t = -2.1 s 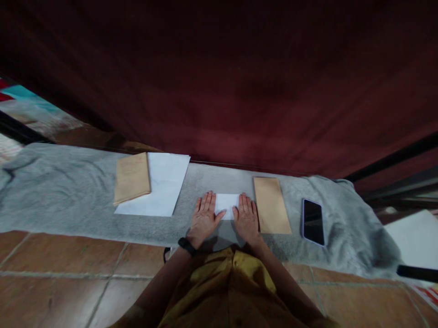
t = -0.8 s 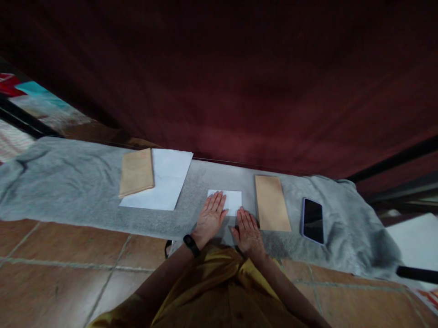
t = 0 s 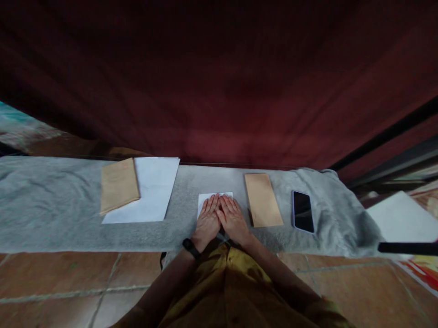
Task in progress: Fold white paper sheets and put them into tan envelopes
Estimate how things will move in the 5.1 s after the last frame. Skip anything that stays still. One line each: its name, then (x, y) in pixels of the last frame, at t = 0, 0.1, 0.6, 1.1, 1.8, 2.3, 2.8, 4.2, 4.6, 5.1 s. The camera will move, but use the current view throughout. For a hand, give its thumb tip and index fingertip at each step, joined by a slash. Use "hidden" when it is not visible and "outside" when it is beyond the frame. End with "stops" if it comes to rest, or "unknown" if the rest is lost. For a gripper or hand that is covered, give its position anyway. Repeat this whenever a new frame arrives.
left hand: (218, 214)/(222, 199) (217, 212)/(222, 197) (208, 208)/(206, 195) (209, 201)/(212, 191) (207, 213)/(215, 209) (220, 218)/(219, 202) (209, 214)/(203, 200) (216, 211)/(205, 197) stops
right hand: (219, 212)/(220, 199) (219, 208)/(220, 196) (224, 205)/(229, 192) (228, 209)/(230, 194) (234, 203)/(233, 189) (222, 220)/(221, 205) (228, 220)/(232, 204) (226, 212)/(234, 197) (223, 225)/(226, 208) (228, 229)/(231, 211)

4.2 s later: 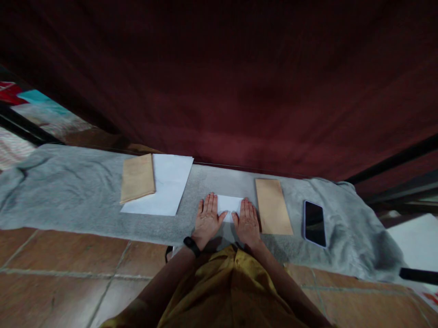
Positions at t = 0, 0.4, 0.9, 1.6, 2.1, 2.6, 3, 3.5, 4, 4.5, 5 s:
left hand: (225, 213)/(216, 197) (225, 213)/(217, 196) (225, 212)/(217, 196) (238, 215)/(237, 203) (227, 213)/(225, 200) (219, 211)/(215, 196) (221, 214)/(217, 204) (211, 210)/(213, 194) (221, 216)/(222, 202) (231, 232)/(223, 211) (227, 232)/(218, 211)
right hand: (235, 214)/(244, 200) (232, 226)/(235, 210) (236, 231)/(240, 214) (237, 230)/(239, 215) (235, 205)/(234, 195) (242, 203)/(239, 204) (234, 218)/(235, 219) (234, 222)/(229, 211) (230, 227)/(230, 212) (236, 228)/(239, 211) (234, 226)/(237, 209)

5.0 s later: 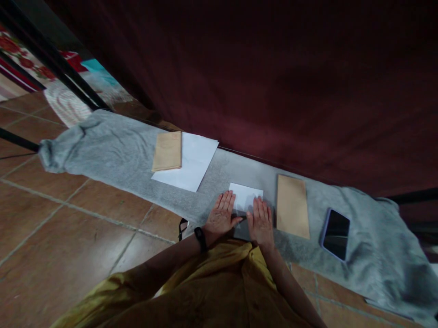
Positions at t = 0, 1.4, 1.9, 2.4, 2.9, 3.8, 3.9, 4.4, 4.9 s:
left hand: (241, 218)/(235, 197) (240, 206)/(240, 189) (240, 201)/(238, 186) (239, 198)/(237, 183) (245, 203)/(243, 187) (241, 206)/(242, 188) (240, 206)/(242, 188) (241, 204)/(239, 187) (230, 201)/(231, 187)
right hand: (249, 214)/(255, 199) (241, 201)/(243, 190) (246, 201)/(253, 189) (251, 203)/(260, 192) (252, 203)/(260, 191) (245, 208)/(251, 194) (243, 209)/(247, 195) (246, 212)/(255, 198) (250, 214)/(261, 201)

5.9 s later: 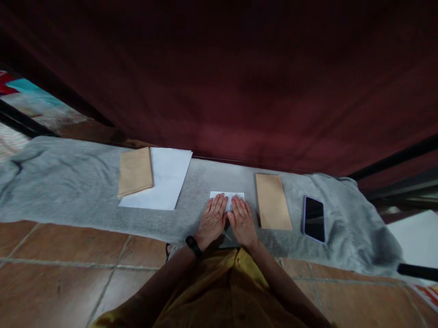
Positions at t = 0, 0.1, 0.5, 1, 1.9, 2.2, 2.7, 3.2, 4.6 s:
left hand: (224, 214)/(227, 199) (223, 214)/(226, 199) (221, 209)/(218, 194) (215, 209)/(212, 194) (227, 227)/(227, 209) (223, 227)/(221, 208) (216, 226)/(210, 207) (224, 216)/(226, 201) (217, 206)/(213, 192)
right hand: (230, 214)/(231, 200) (227, 211)/(227, 198) (232, 208)/(236, 195) (235, 208)/(241, 195) (230, 225)/(231, 208) (232, 224)/(236, 207) (235, 225)/(243, 209) (229, 216)/(230, 201) (236, 207)/(243, 194)

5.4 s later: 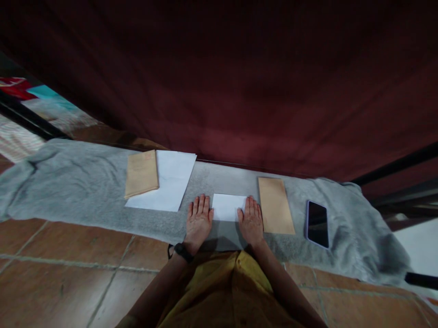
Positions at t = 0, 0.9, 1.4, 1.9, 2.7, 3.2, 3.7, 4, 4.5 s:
tan envelope: (142, 173) (142, 173) (140, 173) (147, 199) (197, 210) (205, 208) (206, 211) (208, 217) (211, 220)
left hand: (211, 211)/(209, 197) (179, 194)/(172, 184) (143, 188)/(127, 185) (162, 213)/(156, 216) (218, 227)/(221, 235) (224, 233)/(221, 237) (234, 245)/(231, 251) (224, 238)/(228, 206) (227, 233)/(231, 205)
right hand: (240, 211)/(248, 198) (229, 219)/(230, 206) (229, 218)/(230, 205) (224, 219)/(222, 207) (220, 218)/(217, 216) (222, 221)/(218, 217) (228, 218)/(224, 217) (235, 223)/(229, 221) (249, 215)/(246, 211)

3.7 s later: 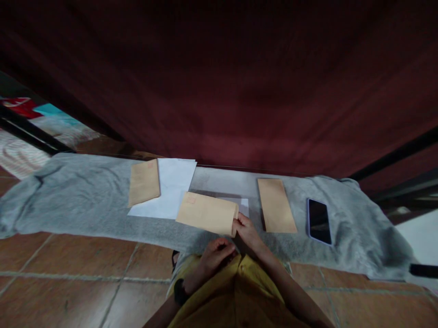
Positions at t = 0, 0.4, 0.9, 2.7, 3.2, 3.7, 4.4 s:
folded white paper sheet: (236, 204) (236, 204) (236, 204) (236, 204) (233, 209) (244, 198) (243, 213)
tan envelope: (207, 214) (210, 220) (213, 223) (219, 226) (199, 221) (199, 220) (203, 221)
left hand: (237, 246)/(234, 253) (227, 240)/(228, 208) (229, 234)/(231, 207) (214, 240)/(220, 211) (194, 235)/(191, 209) (194, 235)/(191, 208) (199, 236)/(198, 207)
right hand: (230, 220)/(226, 219) (236, 224)/(231, 222) (250, 216)/(246, 212) unknown

